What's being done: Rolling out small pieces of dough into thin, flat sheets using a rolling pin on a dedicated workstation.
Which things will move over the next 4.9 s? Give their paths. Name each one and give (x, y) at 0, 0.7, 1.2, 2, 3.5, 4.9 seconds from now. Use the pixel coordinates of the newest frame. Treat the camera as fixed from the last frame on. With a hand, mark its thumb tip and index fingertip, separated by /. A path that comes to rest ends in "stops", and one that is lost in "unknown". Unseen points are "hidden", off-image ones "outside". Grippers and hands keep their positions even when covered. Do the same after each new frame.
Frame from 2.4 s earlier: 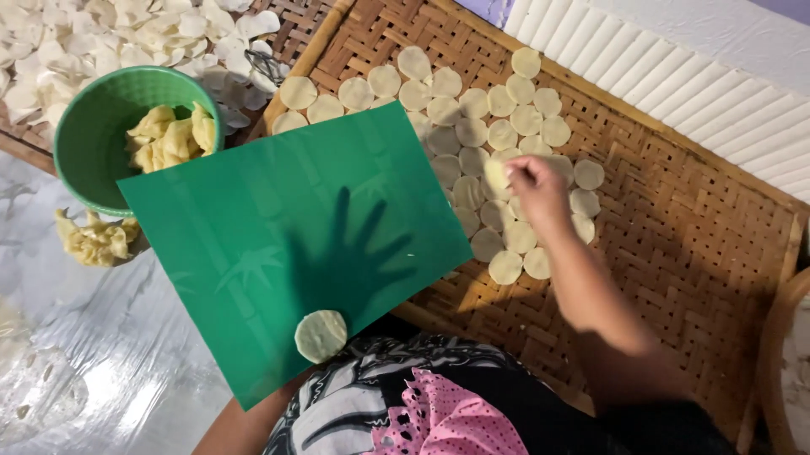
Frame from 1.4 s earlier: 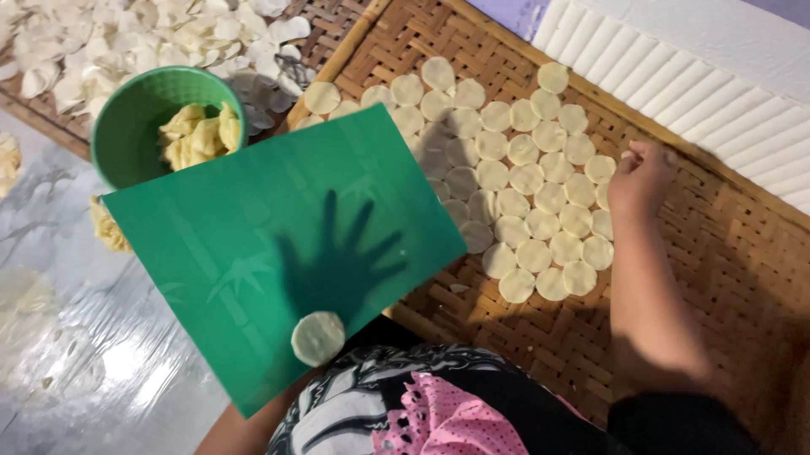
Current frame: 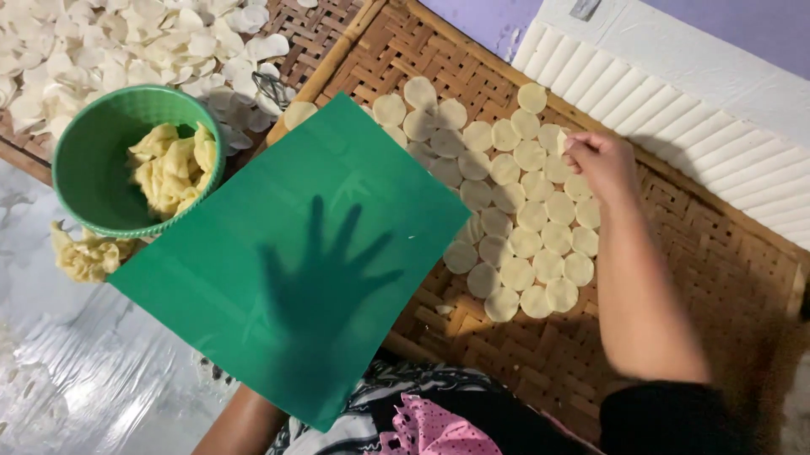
green plastic sheet: (299, 255) (280, 264) (246, 294) (81, 425) outside outside
lump of yellow dough: (89, 254) (89, 254) (89, 254) hidden outside outside
left hand: (261, 247)/(319, 198) (244, 254)/(297, 203) (191, 294)/(251, 230) outside outside outside
right hand: (568, 142)/(564, 139) (591, 143)/(582, 140) (563, 159)/(550, 180) (224, 375)/(233, 342) (28, 447)/outside outside

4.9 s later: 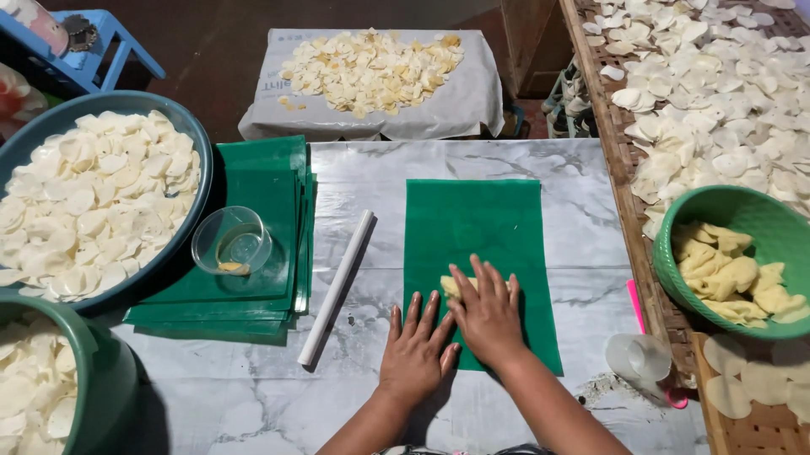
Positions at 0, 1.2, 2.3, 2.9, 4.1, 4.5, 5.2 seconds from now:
lump of yellow dough: (463, 287) (470, 301) (475, 277) (473, 272) stops
white rolling pin: (337, 288) (337, 288) (476, 260) (477, 265) (469, 264) (470, 253) (475, 263)
left hand: (456, 346)/(455, 310) (391, 288)/(370, 252) (452, 261)/(454, 236) (448, 248)/(443, 224) (442, 253)/(435, 220) (440, 238)/(435, 208) (447, 258)/(437, 229)
right hand: (450, 299)/(454, 265) (476, 323)/(462, 292) (497, 259)/(522, 269) (504, 258)/(513, 262) (493, 256)/(512, 230) (502, 246)/(508, 230) (488, 273)/(506, 251)

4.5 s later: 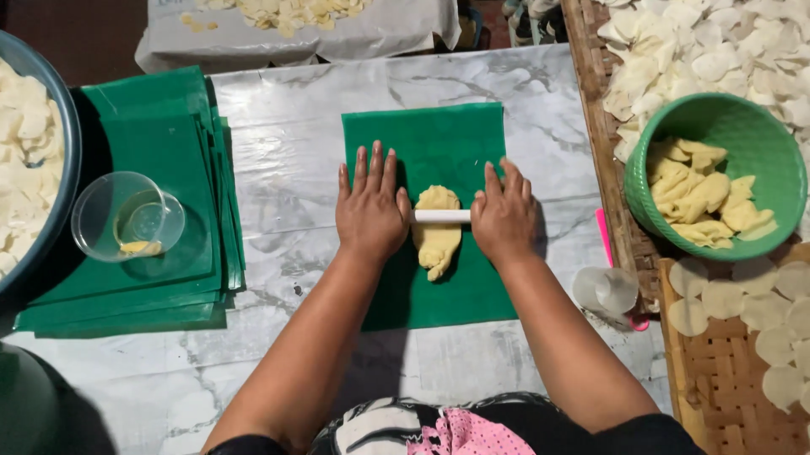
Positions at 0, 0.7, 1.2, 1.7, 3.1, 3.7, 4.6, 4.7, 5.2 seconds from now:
lump of yellow dough: (437, 231) (440, 229) (433, 221) (432, 242) (431, 237) (433, 238) (430, 244) stops
white rolling pin: (440, 216) (446, 228) (430, 235) (429, 232) (437, 267) (427, 228) (422, 228) (422, 220) (427, 242)
left hand: (406, 195)/(397, 157) (415, 219)/(401, 184) (389, 215)/(377, 183) (390, 181)/(369, 151) (397, 255)/(382, 221) (388, 190)/(366, 158) (384, 190)/(367, 157) (382, 173)/(363, 141) (390, 208)/(369, 176)
right hand: (479, 197)/(486, 177) (464, 231)/(483, 203) (460, 221)/(473, 190) (450, 180)/(464, 147) (460, 266)/(469, 231) (445, 187)/(456, 148) (441, 197)/(460, 156) (440, 180)/(458, 140) (453, 216)/(465, 176)

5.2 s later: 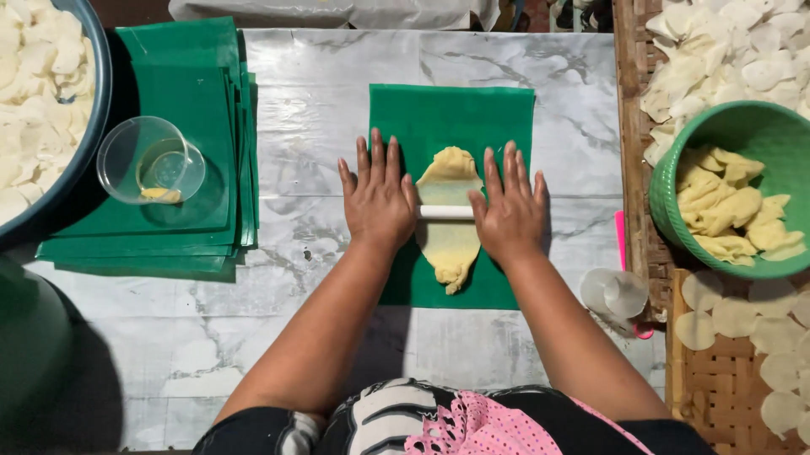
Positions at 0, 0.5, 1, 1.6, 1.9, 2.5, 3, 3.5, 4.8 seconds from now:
white rolling pin: (445, 212) (452, 257) (444, 207) (445, 240) (444, 193) (442, 216) (455, 227) (446, 252) (443, 249)
left hand: (410, 174)/(392, 138) (412, 238)/(401, 203) (407, 152)/(389, 117) (406, 229)/(393, 190) (405, 134)/(384, 98) (401, 196)/(390, 158) (419, 164)/(401, 123) (409, 226)/(396, 188) (399, 219)/(389, 182)
right hand: (474, 190)/(492, 149) (475, 266)/(494, 228) (466, 169)/(480, 127) (468, 242)/(494, 199) (466, 150)/(489, 108) (473, 209)/(494, 172) (487, 174)/(506, 137) (476, 243)/(494, 205) (472, 247)/(486, 209)

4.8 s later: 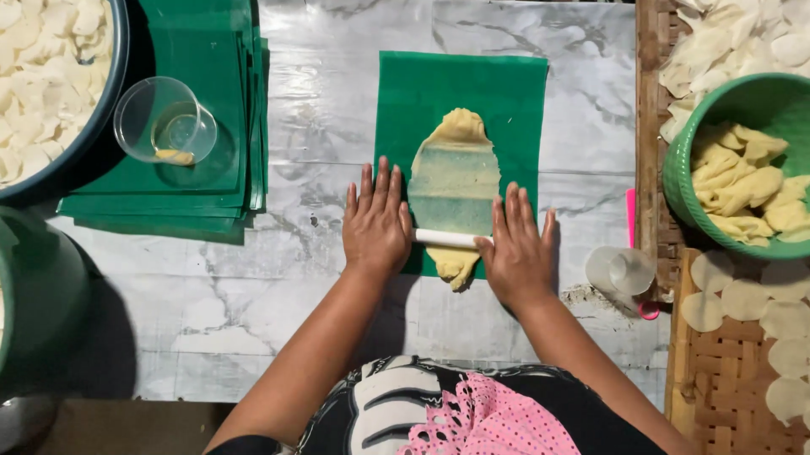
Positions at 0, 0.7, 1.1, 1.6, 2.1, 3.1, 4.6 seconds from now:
lump of yellow dough: (456, 196) (452, 203) (454, 211) (456, 209) (455, 205) (456, 209) (455, 225)
white rolling pin: (449, 239) (449, 258) (446, 208) (448, 196) (451, 257) (451, 259) (449, 220)
left hand: (405, 208)/(396, 171) (405, 261)/(395, 223) (404, 164)/(391, 127) (400, 146)/(385, 106) (411, 258)/(407, 227) (410, 249)/(397, 210) (406, 225)/(390, 185)
right hand: (479, 238)/(493, 200) (482, 273)/(496, 233) (478, 177)/(499, 139) (482, 162)/(498, 122) (492, 272)/(490, 244) (480, 253)/(497, 213) (472, 238)/(501, 194)

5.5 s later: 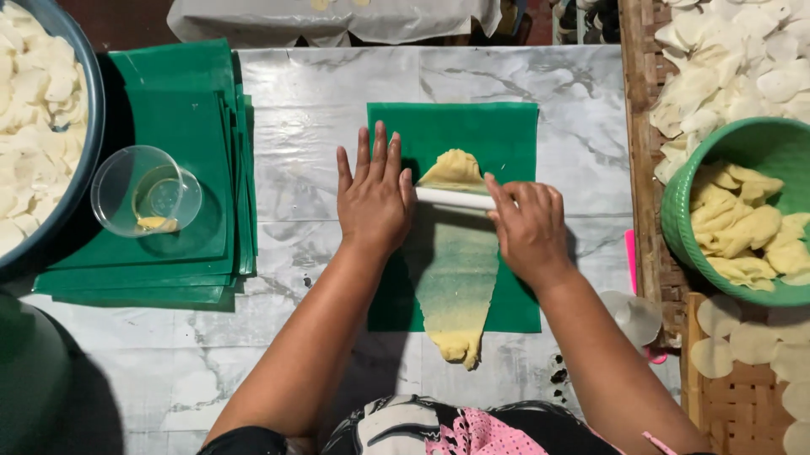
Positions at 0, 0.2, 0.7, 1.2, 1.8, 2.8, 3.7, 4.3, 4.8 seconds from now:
lump of yellow dough: (453, 257) (455, 250) (456, 245) (453, 243) (455, 238) (453, 251) (451, 254) (451, 250) (453, 240)
white rolling pin: (453, 198) (454, 167) (450, 170) (446, 173) (450, 187) (450, 198) (450, 162) (448, 160) (444, 136)
left hand: (410, 172)/(395, 135) (414, 143)/(403, 105) (413, 151)/(398, 113) (408, 152)/(394, 117) (410, 184)/(395, 145) (410, 203)/(414, 185) (417, 132)/(403, 100) (412, 139)/(398, 103) (409, 122)/(391, 86)
right hand: (487, 214)/(486, 180) (478, 170)/(497, 125) (474, 166)/(501, 127) (472, 166)/(499, 127) (475, 198)/(491, 156) (482, 188)/(500, 194) (485, 136)/(503, 102) (477, 145)/(501, 108) (476, 115)/(498, 134)

